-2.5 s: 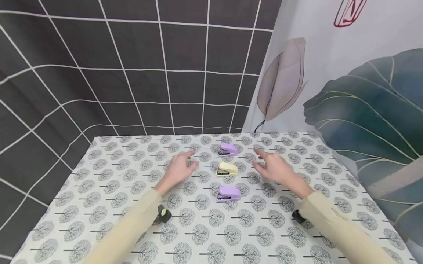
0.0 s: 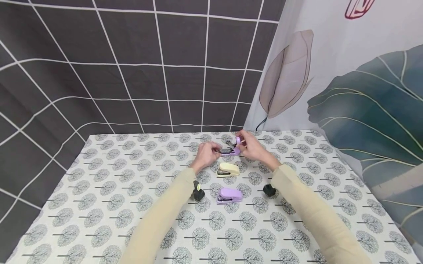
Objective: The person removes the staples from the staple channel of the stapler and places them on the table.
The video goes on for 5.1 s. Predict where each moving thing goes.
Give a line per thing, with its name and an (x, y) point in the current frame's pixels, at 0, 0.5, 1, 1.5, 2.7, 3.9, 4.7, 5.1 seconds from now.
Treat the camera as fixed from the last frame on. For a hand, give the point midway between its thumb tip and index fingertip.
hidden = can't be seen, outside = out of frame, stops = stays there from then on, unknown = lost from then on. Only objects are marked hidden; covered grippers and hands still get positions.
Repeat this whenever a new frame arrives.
right hand: (241, 143) (244, 144) (250, 147) (256, 137) (230, 151) (229, 149) (233, 146) (238, 143)

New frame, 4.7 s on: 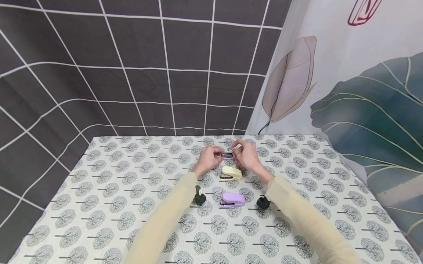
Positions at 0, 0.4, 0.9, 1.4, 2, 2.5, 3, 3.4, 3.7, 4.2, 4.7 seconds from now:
strip of silver staples: (236, 147) (241, 145) (251, 142) (263, 142) (266, 148) (264, 152) (261, 155) (260, 156) stops
right hand: (236, 150) (240, 146) (250, 143) (262, 143) (269, 149) (266, 155) (264, 157) stops

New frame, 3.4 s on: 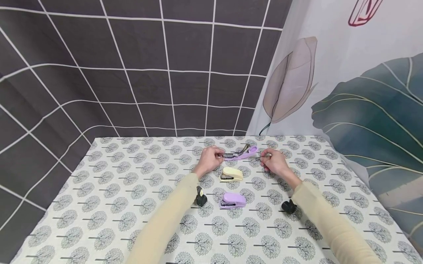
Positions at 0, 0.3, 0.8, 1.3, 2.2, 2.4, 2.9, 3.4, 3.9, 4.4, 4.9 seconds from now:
left hand: (227, 157) (227, 157) (227, 157) (227, 156) (226, 177) stops
right hand: (264, 159) (264, 160) (266, 160) (266, 160) (233, 170) (229, 171) (229, 171) (230, 171) (239, 169) (245, 169) (248, 170)

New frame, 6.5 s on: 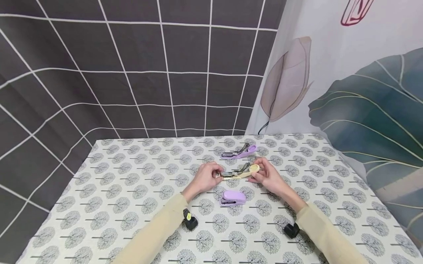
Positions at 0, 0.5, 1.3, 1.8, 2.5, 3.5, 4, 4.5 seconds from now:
strip of silver staples: hidden hidden hidden hidden hidden (233, 170) (238, 168) (251, 163)
right hand: (256, 171) (245, 167) (232, 175) (231, 177) (230, 174) (234, 173) (239, 170) (250, 163)

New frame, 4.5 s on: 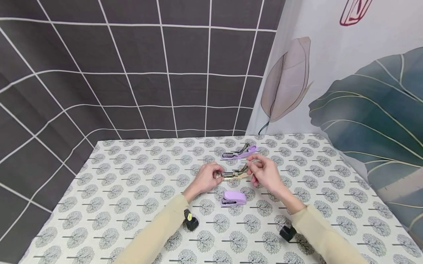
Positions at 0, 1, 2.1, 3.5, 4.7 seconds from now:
strip of silver staples: (251, 164) (269, 168) (266, 176) stops
left hand: (227, 177) (227, 176) (227, 176) (227, 176) (230, 204)
right hand: (251, 164) (272, 168) (271, 177) (276, 176) (233, 198)

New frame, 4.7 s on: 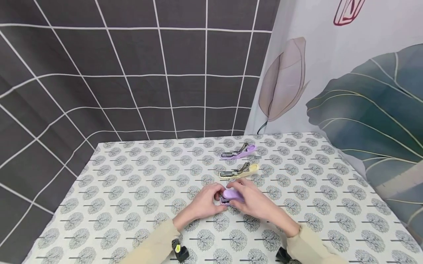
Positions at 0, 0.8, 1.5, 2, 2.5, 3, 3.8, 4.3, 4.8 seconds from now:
purple mini stapler: (231, 197) (230, 196) (233, 198) (237, 198) (240, 197) stops
right hand: (232, 196) (231, 196) (244, 195) (250, 195) (257, 197) (259, 195) (232, 204) stops

